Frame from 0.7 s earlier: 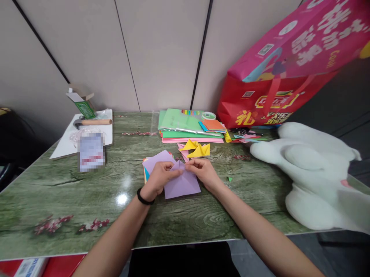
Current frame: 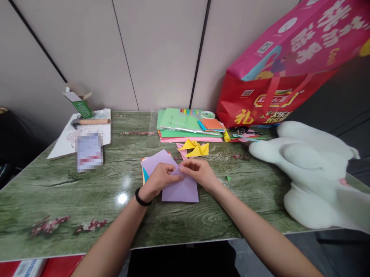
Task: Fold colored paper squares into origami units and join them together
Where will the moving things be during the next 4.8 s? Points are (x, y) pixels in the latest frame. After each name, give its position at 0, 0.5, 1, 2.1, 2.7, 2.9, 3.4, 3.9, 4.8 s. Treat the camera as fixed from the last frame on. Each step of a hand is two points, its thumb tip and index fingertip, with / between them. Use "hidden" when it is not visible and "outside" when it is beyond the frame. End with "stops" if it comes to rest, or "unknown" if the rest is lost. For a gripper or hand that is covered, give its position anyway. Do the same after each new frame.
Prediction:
folded purple origami paper: (181, 187) (183, 189) (184, 186) (181, 189) (182, 188) (182, 188) (183, 180) (185, 178) (179, 172)
left hand: (187, 177)/(179, 179) (189, 181)/(181, 180) (187, 175)/(182, 177) (188, 176)/(183, 183) (187, 177)/(181, 183) (187, 176)/(178, 184) (184, 166)/(174, 177) (178, 166)/(178, 174) (178, 161)/(176, 161)
right hand: (179, 169)/(179, 168) (178, 172)/(179, 171) (181, 168)/(182, 167) (179, 172)/(178, 170) (184, 166)/(181, 161) (184, 164)/(183, 161) (182, 165)/(185, 170) (186, 161)/(190, 167) (182, 165)/(187, 164)

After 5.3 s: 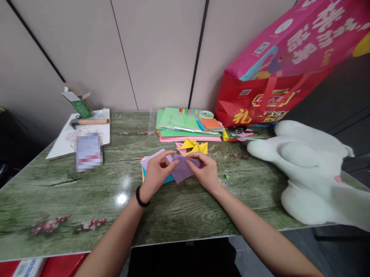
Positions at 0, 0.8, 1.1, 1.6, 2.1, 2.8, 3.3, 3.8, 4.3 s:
folded purple origami paper: (183, 168) (184, 149) (185, 146) (186, 147) (186, 150) stops

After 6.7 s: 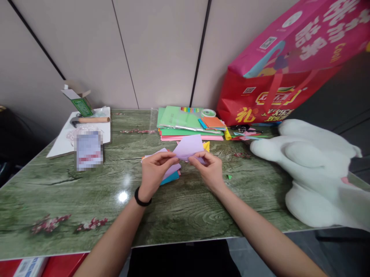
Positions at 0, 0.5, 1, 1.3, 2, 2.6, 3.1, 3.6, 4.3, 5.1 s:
left hand: (179, 159)/(175, 155) (178, 159)/(175, 154) (178, 158)/(173, 154) (181, 161)/(177, 157) (181, 161)/(176, 149) (181, 160)/(172, 146) (179, 159)/(177, 150) (179, 159)/(177, 148) (183, 163)/(181, 157) (183, 162)/(181, 159)
right hand: (190, 158)/(192, 160) (189, 159)/(194, 159) (187, 162)/(191, 155) (186, 162)/(190, 158) (186, 161)/(192, 153) (187, 162)/(194, 158) (187, 160)/(191, 160) (188, 160)/(190, 159) (185, 163)/(188, 162) (185, 163)/(190, 152)

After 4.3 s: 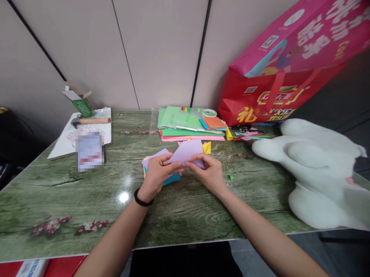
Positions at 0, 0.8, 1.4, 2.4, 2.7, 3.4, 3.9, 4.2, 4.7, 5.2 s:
folded purple origami paper: (187, 152) (188, 153) (187, 152) (184, 151) (183, 150) (186, 160) (185, 174) (187, 190) (186, 192) (185, 174)
left hand: (184, 164)/(182, 157) (184, 163)/(182, 159) (185, 162)/(182, 160) (182, 160)/(179, 158) (178, 159)/(176, 155) (184, 166)/(182, 162) (181, 161)/(179, 162) (191, 174)/(187, 176) (192, 177)/(186, 180) (184, 162)/(182, 165)
right hand: (187, 164)/(189, 163) (187, 164)/(192, 152) (187, 163)/(192, 157) (188, 162)/(195, 149) (190, 160)/(197, 147) (196, 156)/(199, 145) (192, 159)/(188, 158) (185, 165)/(184, 167) (183, 168)/(187, 174) (185, 165)/(183, 161)

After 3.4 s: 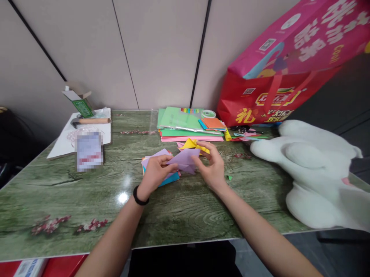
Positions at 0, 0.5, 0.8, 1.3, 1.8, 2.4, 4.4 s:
folded purple origami paper: (184, 160) (184, 174) (185, 190) (185, 192) (184, 174) (181, 176) (173, 180)
left hand: (183, 166)/(180, 162) (180, 161)/(178, 162) (189, 174)/(185, 176) (191, 177)/(184, 180) (183, 162)/(181, 165) (181, 160)/(179, 171) (177, 157)/(177, 165)
right hand: (194, 156)/(197, 145) (190, 159)/(187, 158) (184, 165)/(183, 167) (181, 169)/(185, 174) (183, 165)/(182, 162) (188, 164)/(180, 159) unknown

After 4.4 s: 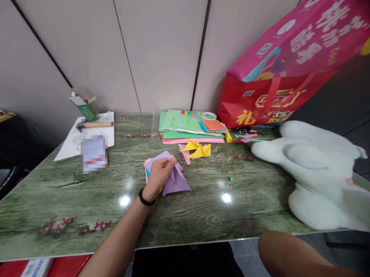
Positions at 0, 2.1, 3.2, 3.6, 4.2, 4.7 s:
folded purple origami paper: (175, 181) (181, 179) (184, 185) (184, 184) stops

